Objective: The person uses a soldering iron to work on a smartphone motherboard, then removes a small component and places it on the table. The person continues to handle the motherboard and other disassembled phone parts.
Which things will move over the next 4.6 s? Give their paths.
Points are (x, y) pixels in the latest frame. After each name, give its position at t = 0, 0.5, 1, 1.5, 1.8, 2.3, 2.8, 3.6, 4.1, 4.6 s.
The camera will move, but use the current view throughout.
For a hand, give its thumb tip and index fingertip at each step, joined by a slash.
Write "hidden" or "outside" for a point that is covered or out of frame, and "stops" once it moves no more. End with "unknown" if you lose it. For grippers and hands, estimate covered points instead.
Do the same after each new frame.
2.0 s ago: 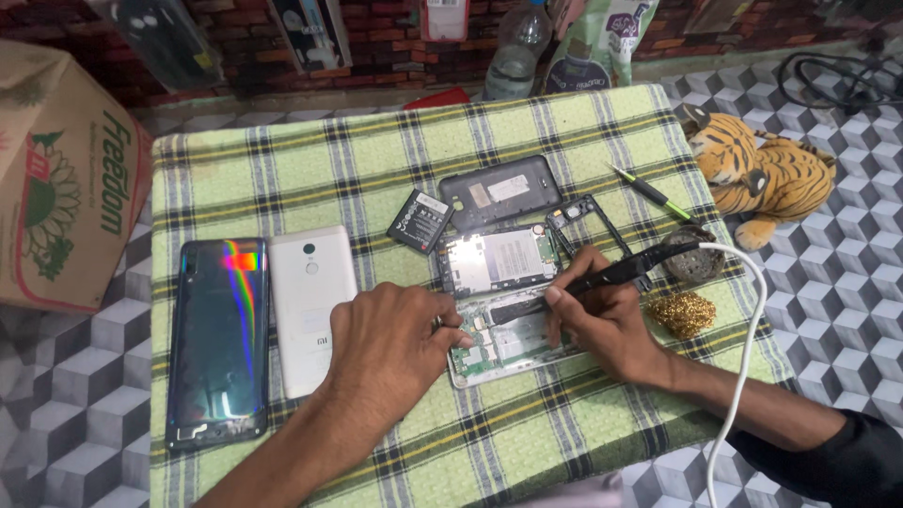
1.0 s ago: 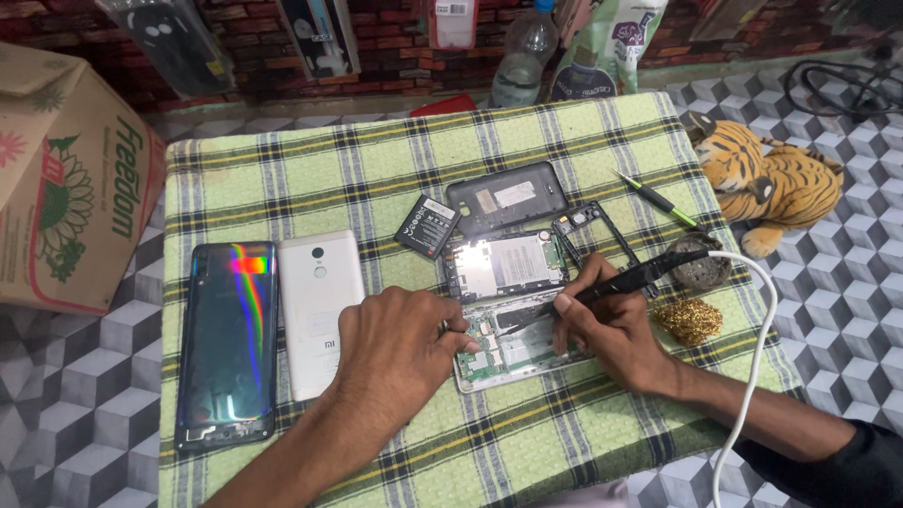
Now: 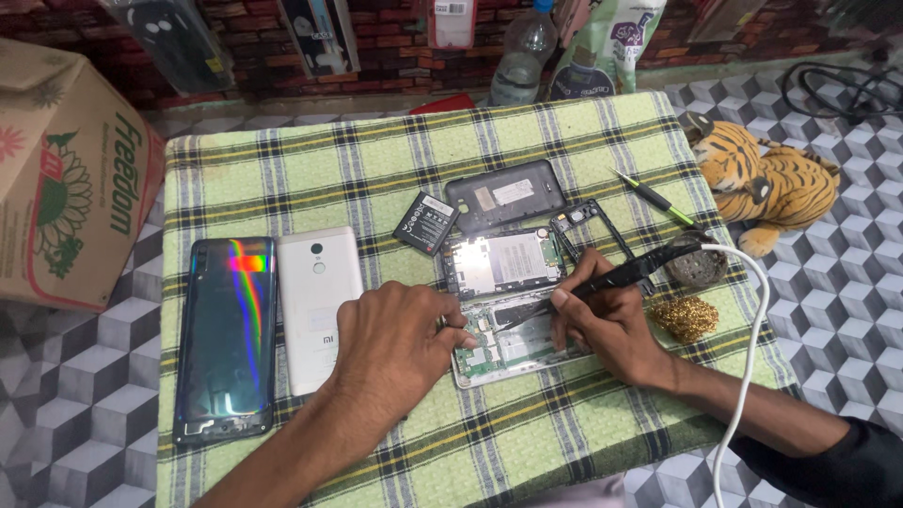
left hand: (467, 339)/(449, 341) (467, 339)/(449, 343) (470, 344)/(452, 344) (471, 339)/(454, 339) (470, 346)/(452, 343) (472, 343)/(453, 337) (471, 344)/(453, 342) (469, 339)/(451, 339) (471, 344)/(452, 344) (470, 329)/(467, 321)
right hand: (563, 295)/(569, 299) (562, 294)/(567, 297) (564, 309)/(568, 310) (558, 315)/(566, 311) (558, 312)/(565, 315) (563, 309)/(573, 309) (565, 305)/(568, 305) (566, 301)/(571, 300) (568, 308)/(574, 308) (562, 308)/(571, 305)

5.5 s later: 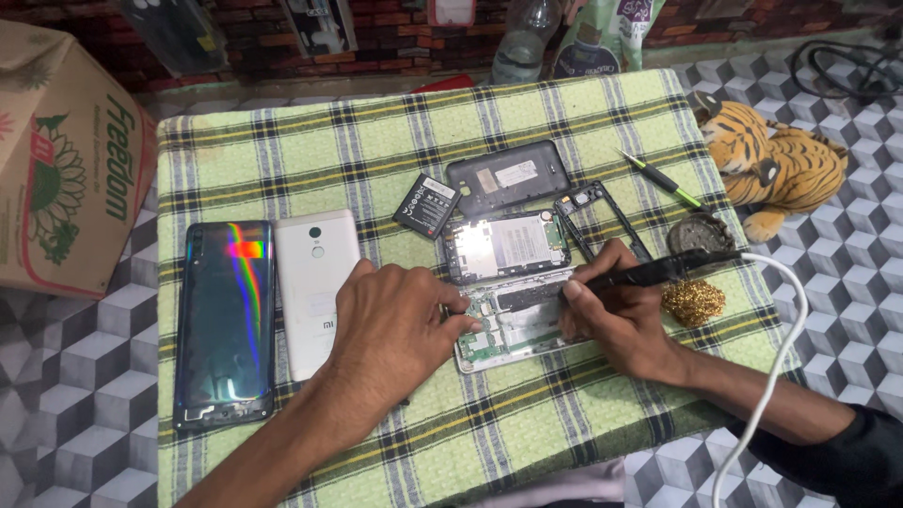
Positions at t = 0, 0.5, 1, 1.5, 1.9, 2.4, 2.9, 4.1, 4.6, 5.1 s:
black soldering iron with white cord: (621, 278) (616, 301) (617, 314) (615, 314) (619, 319) (610, 280) (620, 283) (626, 295) (623, 299) (623, 314)
right hand: (570, 289)/(579, 286) (560, 309)/(570, 304) (559, 315)/(573, 314) (560, 318)/(579, 318) (562, 323)/(579, 322) (562, 296)/(572, 296) (570, 296)/(584, 299) (572, 306)/(586, 309) (570, 313)/(585, 314) (569, 324)/(588, 323)

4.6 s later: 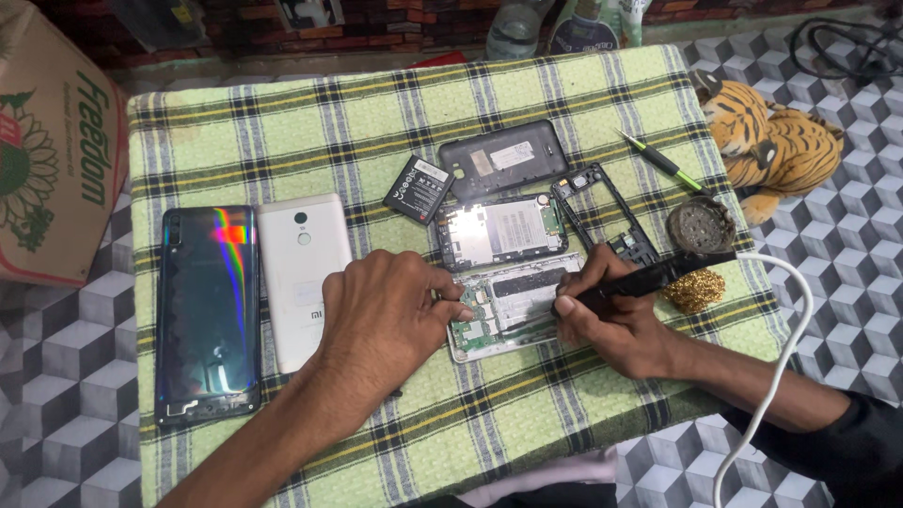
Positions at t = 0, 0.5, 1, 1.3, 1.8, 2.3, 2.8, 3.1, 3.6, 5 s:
black soldering iron with white cord: (621, 286) (621, 301) (626, 298) (619, 297) (616, 293) (613, 290) (613, 291) (600, 271) (595, 260) (608, 285)
right hand: (566, 301)/(581, 302) (565, 312)/(584, 311) (564, 309)/(582, 308) (560, 308)/(573, 307) (558, 306)/(575, 307) (559, 300)/(573, 302) (556, 299)/(570, 300) (550, 292)/(563, 288) (554, 280)/(563, 277) (553, 297)/(565, 292)

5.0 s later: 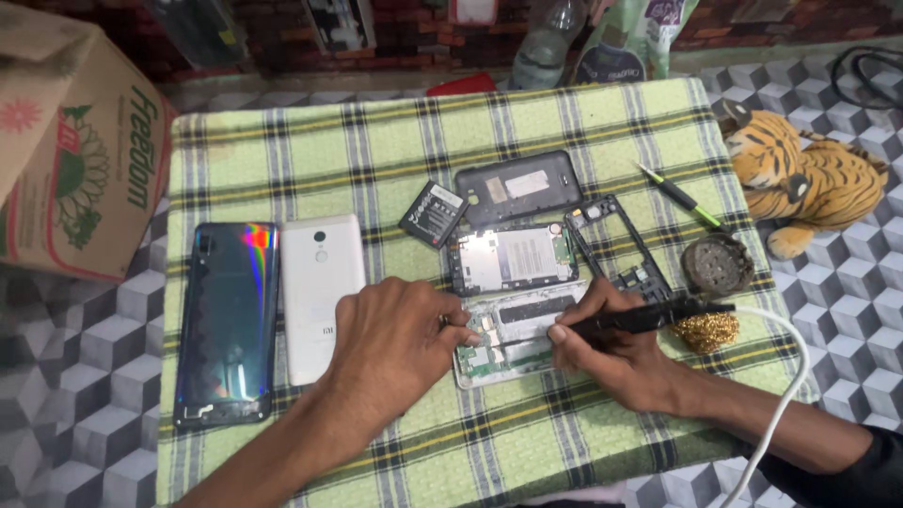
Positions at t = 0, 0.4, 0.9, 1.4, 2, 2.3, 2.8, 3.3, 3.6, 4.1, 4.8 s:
black soldering iron with white cord: (615, 323) (611, 323) (611, 319) (613, 318) (617, 323) (618, 334) (619, 344) (639, 352) (653, 362) (667, 359) (631, 361)
right hand: (558, 331)/(571, 327) (555, 334)/(570, 328) (556, 329)/(565, 325) (562, 332)/(572, 330) (565, 330)/(576, 328) (564, 332)/(584, 332) (564, 341)/(585, 343) (578, 344)/(599, 343) (604, 351)/(618, 341) (605, 347)/(625, 344) (571, 360)/(587, 342)

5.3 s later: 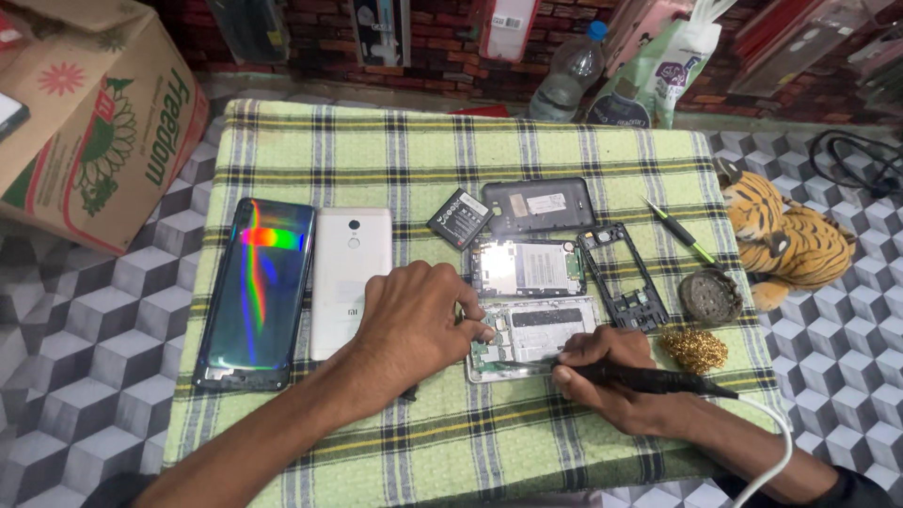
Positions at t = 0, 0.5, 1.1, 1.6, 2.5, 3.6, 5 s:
black soldering iron with white cord: (615, 374) (608, 374) (616, 394) (616, 395) (620, 374) (620, 358) (616, 354)
right hand: (559, 376)/(577, 359) (545, 374)/(568, 367) (550, 376)/(574, 373) (552, 375)/(578, 372) (556, 364)/(581, 365) (556, 352)/(580, 355) (556, 350)/(573, 353)

